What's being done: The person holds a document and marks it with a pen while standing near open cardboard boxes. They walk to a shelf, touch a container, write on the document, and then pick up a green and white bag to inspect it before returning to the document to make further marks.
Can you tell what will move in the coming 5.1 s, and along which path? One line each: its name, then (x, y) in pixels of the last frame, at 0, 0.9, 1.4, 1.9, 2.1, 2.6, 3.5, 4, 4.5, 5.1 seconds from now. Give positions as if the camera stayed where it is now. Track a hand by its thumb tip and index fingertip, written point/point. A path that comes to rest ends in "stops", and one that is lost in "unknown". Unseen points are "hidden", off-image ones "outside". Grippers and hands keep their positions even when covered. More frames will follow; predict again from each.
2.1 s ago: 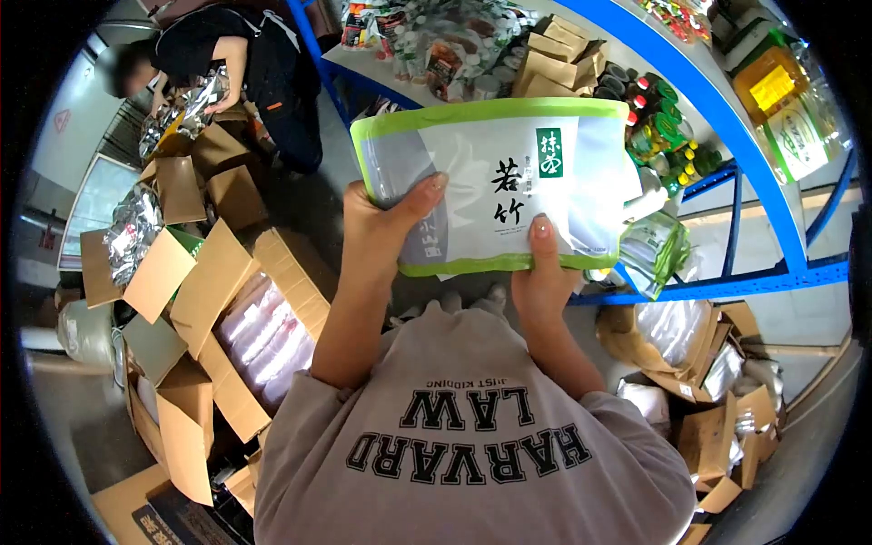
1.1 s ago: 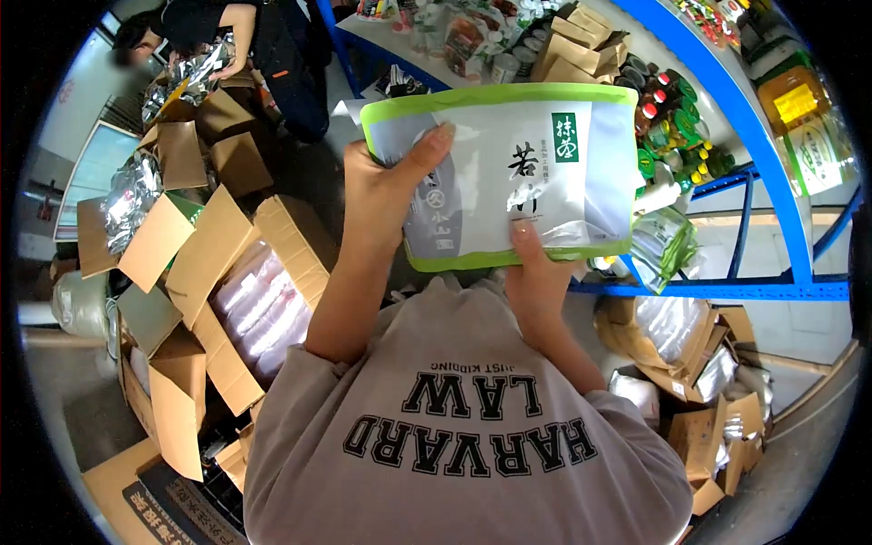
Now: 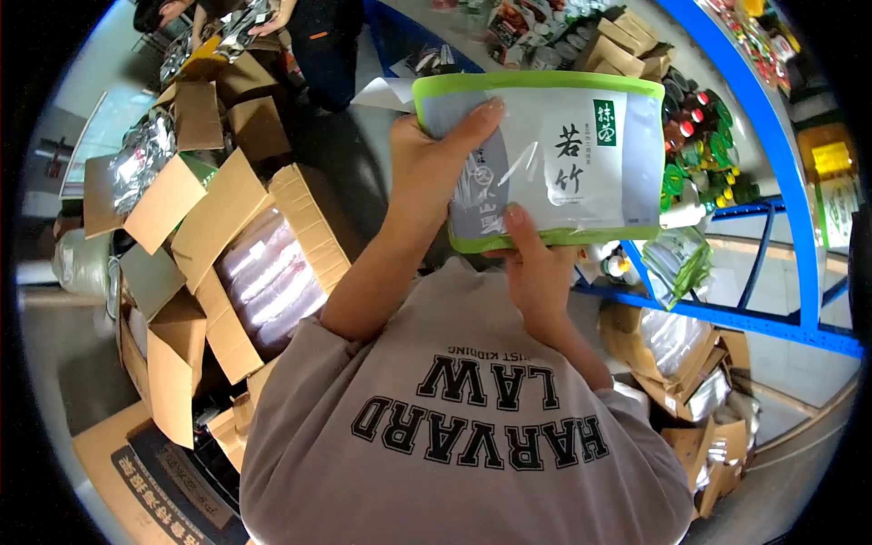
green and white matcha pouch: (548, 161) (569, 163) (675, 279) (679, 252) (684, 245) (686, 265) stops
printed paper inventory sheet: (386, 95) (395, 107) (542, 226) (623, 202) (627, 220) (597, 89) (410, 97) (488, 71) (461, 41) (478, 61)
black and clear pen: hidden hidden (516, 172) (595, 177) (601, 182) (601, 152) (657, 169) (697, 184) (702, 134) (721, 148)
left hand: (493, 111)/(485, 108) (443, 126)/(455, 134) (514, 193)/(519, 153) (596, 195)/(582, 131) (601, 201)/(586, 138) (574, 191)/(605, 127) (286, 209)/(193, 143) (337, 157)/(241, 76) (308, 144)/(333, 159) (328, 132)/(349, 145)
right hand: (510, 211)/(513, 198) (551, 220)/(546, 209) (681, 290)/(691, 287) (696, 257)/(703, 256) (695, 253)/(706, 252) (583, 191)/(594, 169) (594, 137)/(552, 124) (663, 136)/(650, 133) (657, 90)/(655, 88) (678, 102)/(673, 95)

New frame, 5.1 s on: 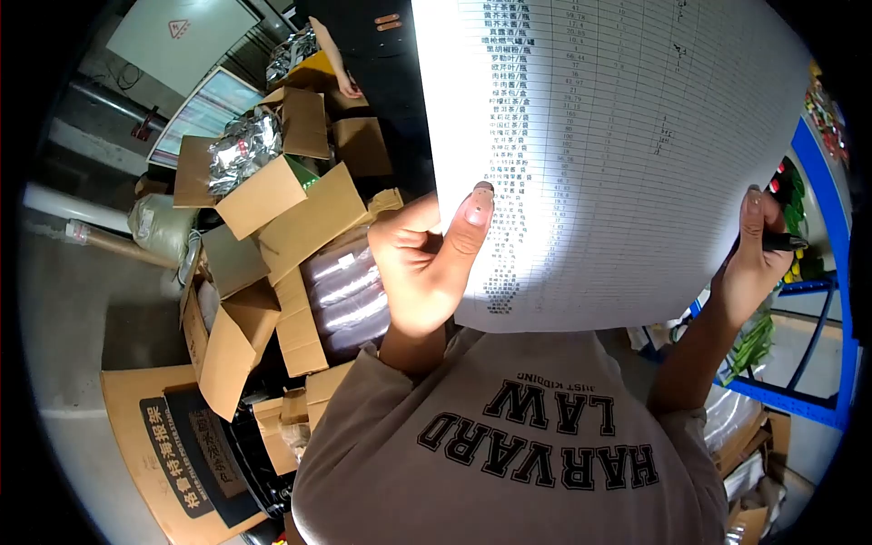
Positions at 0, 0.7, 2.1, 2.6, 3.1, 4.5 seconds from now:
printed paper inventory sheet: (599, 157) (612, 179) (822, 133) (836, 157) (828, 135) (817, 140)
black and clear pen: (779, 241) (785, 273) hidden hidden hidden hidden
left hand: (483, 203)/(494, 214) (482, 227)/(489, 227) (787, 121)/(788, 110) (813, 164)/(828, 155) (813, 146)/(817, 138) (809, 141)/(814, 152)
right hand: (750, 198)/(747, 190) (754, 222)/(753, 220) unknown

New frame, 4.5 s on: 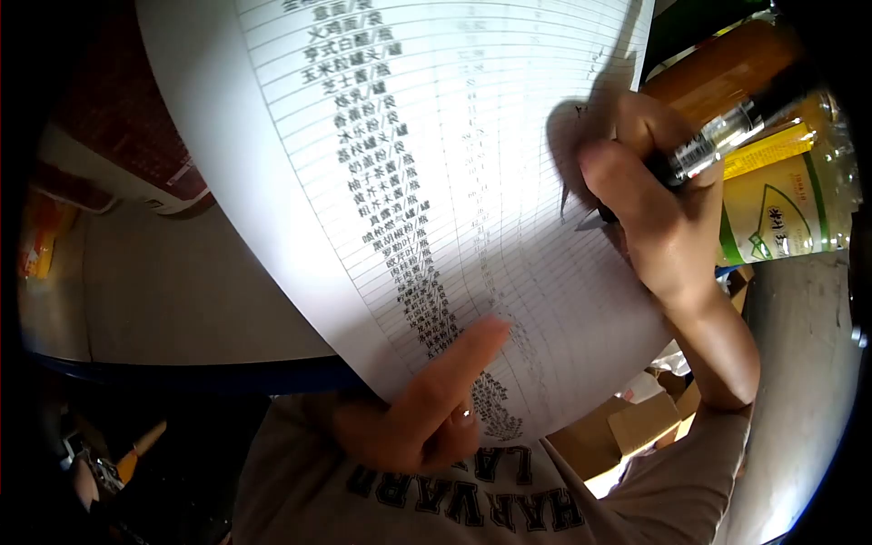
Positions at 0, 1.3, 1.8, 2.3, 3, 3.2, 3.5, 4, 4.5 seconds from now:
printed paper inventory sheet: (463, 204) (453, 201) (477, 241) (483, 272) (528, 341) (549, 427) (546, 433) (534, 436) (538, 437)
black and clear pen: (702, 150) (696, 151) (778, 199) (801, 352) (765, 404) (674, 398) (708, 320) (685, 357) (691, 377)
left hand: (447, 393)/(476, 340) (440, 400)/(442, 336) (429, 440)/(317, 372) (377, 452)/(385, 435) (489, 453)/(492, 418) (486, 460)/(467, 439) (480, 485)/(472, 472) stops
right hand: (591, 151)/(656, 190) (617, 124)/(639, 159) (696, 140)/(700, 201) (830, 300)/(771, 247) (775, 456)/(772, 426) (700, 378)/(728, 370) (696, 309)/(735, 283) (673, 327)/(716, 331) (684, 347)/(719, 354)

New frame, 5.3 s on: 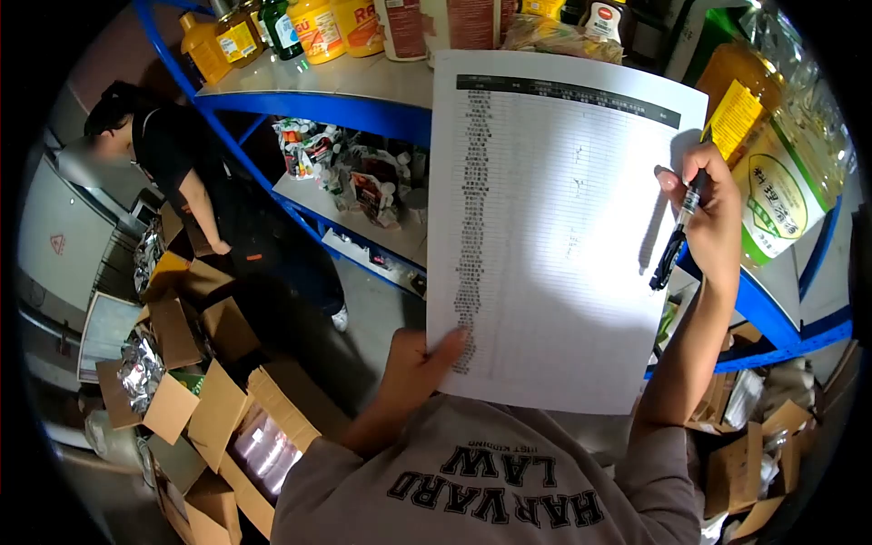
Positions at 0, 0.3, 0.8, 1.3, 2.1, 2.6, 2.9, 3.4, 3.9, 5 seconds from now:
printed paper inventory sheet: (556, 234) (558, 228) (558, 215) (555, 213) (551, 232) (547, 237) stops
right hand: (671, 181)/(691, 183) (668, 179)/(690, 180) (671, 175)/(696, 180) (673, 175)/(697, 181) (667, 174)/(689, 177) (665, 176)/(681, 173) (668, 175)/(680, 174) (674, 180)/(678, 169) (673, 175)/(678, 169) (683, 182)/(675, 159)

